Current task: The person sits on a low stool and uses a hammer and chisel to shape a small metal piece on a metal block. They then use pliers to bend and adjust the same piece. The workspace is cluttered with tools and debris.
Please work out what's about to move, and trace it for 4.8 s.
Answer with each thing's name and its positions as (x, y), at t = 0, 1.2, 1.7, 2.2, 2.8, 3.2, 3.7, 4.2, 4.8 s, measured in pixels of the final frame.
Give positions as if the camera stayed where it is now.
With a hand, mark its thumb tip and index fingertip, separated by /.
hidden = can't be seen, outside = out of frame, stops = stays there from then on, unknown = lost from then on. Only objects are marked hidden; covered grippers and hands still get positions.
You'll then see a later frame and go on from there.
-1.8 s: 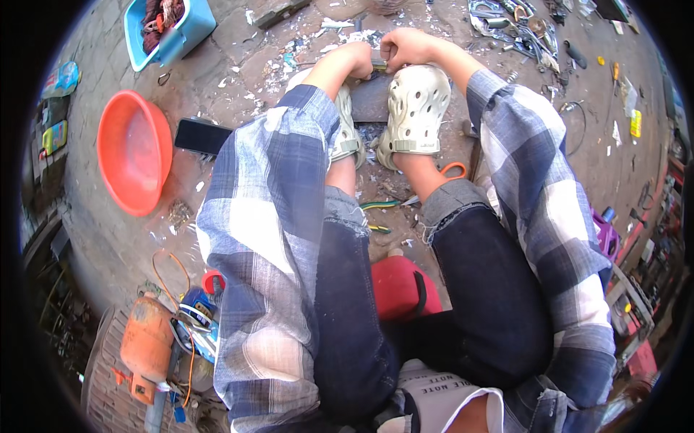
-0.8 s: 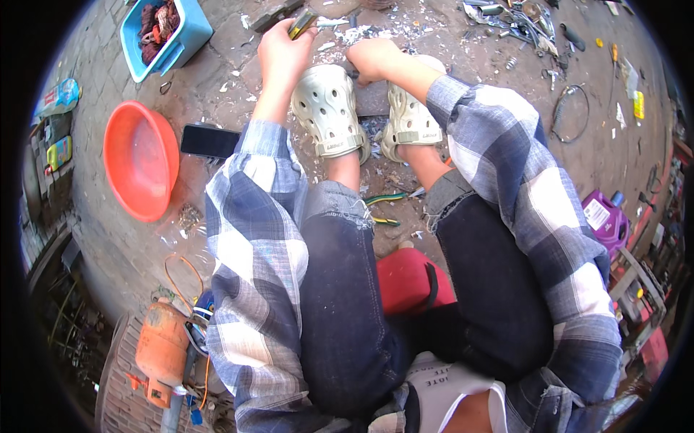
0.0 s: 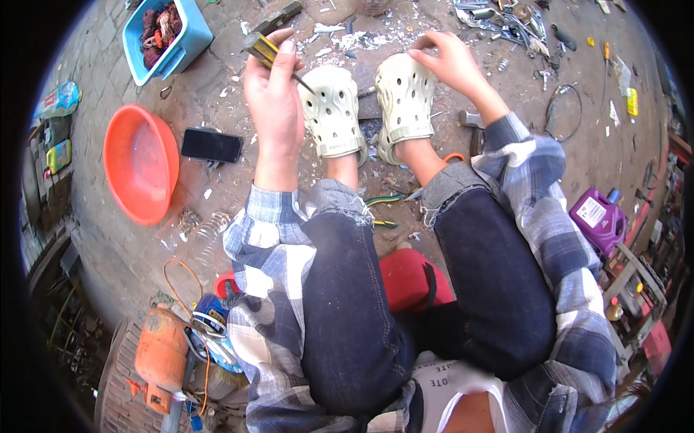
yellow and black screwdriver: (271, 55) (339, 84) (334, 89) (339, 83) (349, 82) (343, 83) (343, 81) (346, 76) (340, 75)
hammer with dark wooden handle: (475, 135) (477, 136) (490, 118) (349, 88) (326, 97) (263, 127) (263, 91) (268, 62) (322, 84)
left hand: (286, 44)/(288, 32) (353, 85)/(346, 77) (344, 92)/(339, 81) (353, 87)/(349, 78) (360, 86)/(351, 77) (359, 85)/(352, 75) (354, 87)/(348, 80) (358, 81)/(348, 77) (354, 80)/(345, 73)
right hand: (413, 54)/(420, 47) (470, 154)/(481, 152) (484, 116)/(478, 129) (382, 85)/(407, 77) (360, 89)/(400, 74) (323, 109)/(371, 89) (337, 75)/(395, 72) (346, 46)/(400, 57) (359, 78)/(397, 68)

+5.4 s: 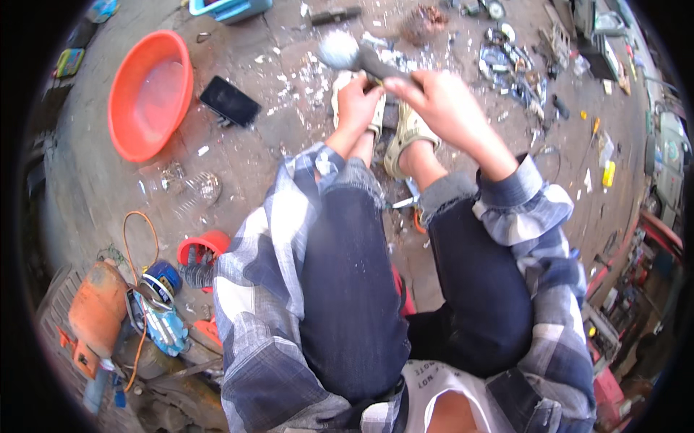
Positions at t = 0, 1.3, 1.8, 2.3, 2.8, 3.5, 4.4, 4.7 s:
yellow and black screwdriver: (375, 83) (381, 97) (379, 96) stops
hammer with dark wooden handle: (380, 69) (421, 63) (383, 91) (423, 71) (374, 102) (377, 138) (339, 138) (352, 136)
left hand: (383, 89)/(378, 83) (389, 102)/(382, 92) (378, 95)/(379, 85) (384, 100)/(382, 89) (372, 95)/(373, 86) stops
right hand: (388, 87)/(416, 98) (432, 82)/(446, 103) (393, 114)/(413, 119) (432, 89)/(441, 109) (388, 122)/(408, 128) (387, 158)/(412, 156) (353, 154)/(381, 136) (369, 157)/(395, 133)

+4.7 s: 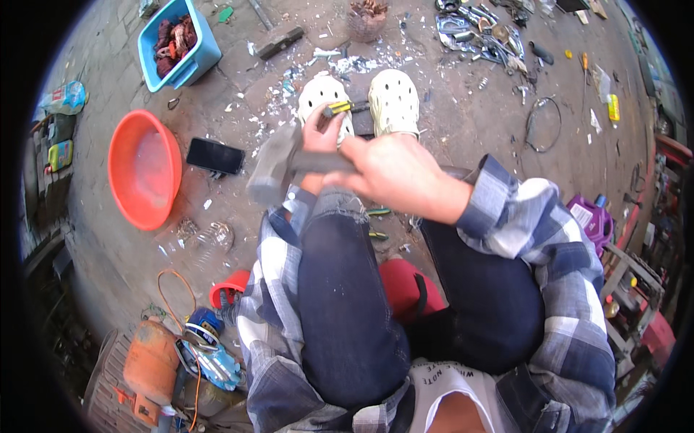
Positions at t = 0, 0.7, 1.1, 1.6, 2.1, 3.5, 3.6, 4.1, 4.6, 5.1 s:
hammer with dark wooden handle: (317, 162) (341, 149) (337, 155) (319, 183) (321, 167) (325, 151) (355, 130) (342, 154) (341, 159) (371, 142)
right hand: (337, 178)/(359, 146) (353, 170)/(380, 159) (350, 175)/(379, 162) (345, 198)/(368, 173) (342, 187)/(367, 166) (342, 173)/(370, 154) (363, 150)/(391, 140) (357, 178)/(382, 160) (356, 184)/(376, 162) (381, 166)/(406, 153)

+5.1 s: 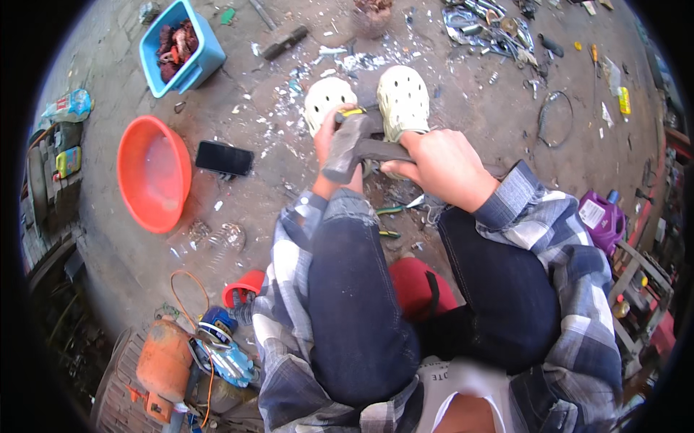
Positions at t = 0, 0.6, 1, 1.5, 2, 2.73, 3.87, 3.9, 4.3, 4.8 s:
yellow and black screwdriver: (354, 111) (349, 112) (346, 111) (361, 105) (326, 95) (409, 176) hidden hidden (472, 194) (316, 100)
hammer with dark wooden handle: (375, 149) (356, 153) (354, 156) (362, 136) (442, 86) (454, 109) hidden hidden hidden (461, 130)
small cylindrical metal piece: (369, 107) (369, 107) (369, 107) hidden hidden (373, 89) (353, 74) (353, 74) (364, 67) (364, 108)
left hand: (356, 123)/(351, 106) (350, 119)/(343, 105) (347, 115)/(340, 103) (351, 110)/(347, 96) (339, 90)/(330, 79) (408, 180)/(398, 167) (533, 300)/(533, 265) (533, 298)/(532, 263) (492, 216)/(483, 188) (331, 90)/(319, 89)
right hand: (388, 171)/(413, 156) (373, 173)/(394, 160) (370, 176)/(394, 164) (376, 153)/(400, 144) (448, 104)/(460, 117) (385, 98)/(385, 85) (367, 101)/(355, 94) (365, 101)/(355, 93) (364, 78)/(365, 69) (470, 153)/(482, 156)

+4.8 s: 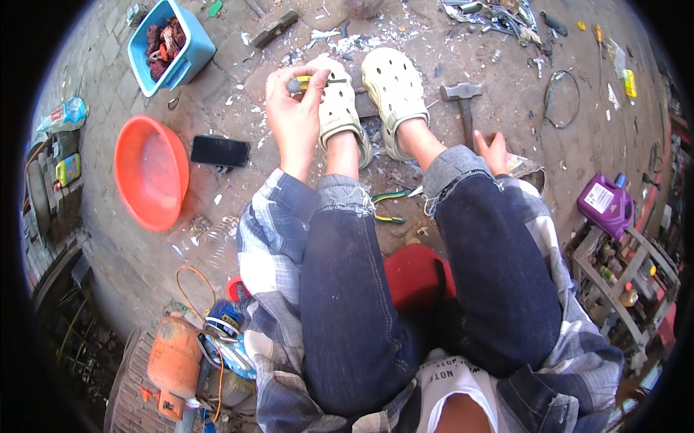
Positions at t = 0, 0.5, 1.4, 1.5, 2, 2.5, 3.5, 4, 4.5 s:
yellow and black screwdriver: (308, 83) (329, 91) (325, 92) (330, 92) (321, 85) (329, 98) (329, 95) (291, 90) (304, 106)
hammer with dark wooden handle: (465, 110) (466, 106) (472, 70) (473, 72) (352, 111) (316, 144) (304, 157) (468, 83) (469, 98)
left hand: (323, 72)/(311, 71) (340, 87)/(335, 82) (335, 81)/(332, 82) (343, 84)/(339, 84) (343, 90)/(337, 86) (343, 89)/(337, 87) (341, 87)/(335, 86) (303, 76)/(300, 77) (322, 94)/(320, 91)
right hand: (475, 134)/(488, 137) (461, 139)/(464, 140) (464, 110)/(470, 123) (459, 106)/(465, 115) (380, 136)/(415, 134) (361, 163)/(395, 153) (355, 172)/(387, 154) (474, 108)/(484, 117) (390, 84)/(390, 63)

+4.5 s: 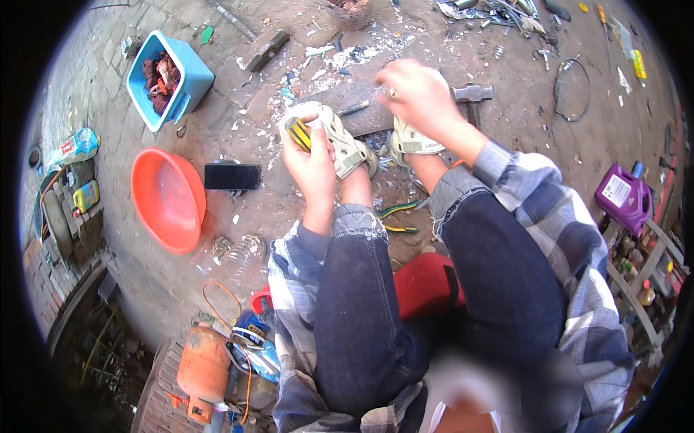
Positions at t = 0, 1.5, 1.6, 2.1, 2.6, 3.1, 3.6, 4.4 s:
yellow and black screwdriver: (301, 135) (287, 156) (285, 160) (292, 155) (278, 203) outside outside (272, 110)
small cylindrical metal piece: (354, 108) (313, 129) (314, 133) (334, 134) (346, 176) outside (426, 422) hidden
left hand: (317, 121)/(316, 118) (286, 134)/(290, 124) (287, 138)/(293, 130) (306, 134)/(308, 135) (325, 194)/(318, 165) outside (417, 428)/(418, 431) (283, 115)/(272, 110)
right hand: (387, 100)/(385, 78) (375, 87)/(371, 79) (364, 85)/(362, 72) (349, 143)/(349, 144) (389, 195)/(396, 210) outside (440, 424)/(435, 414) (391, 166)/(397, 169)

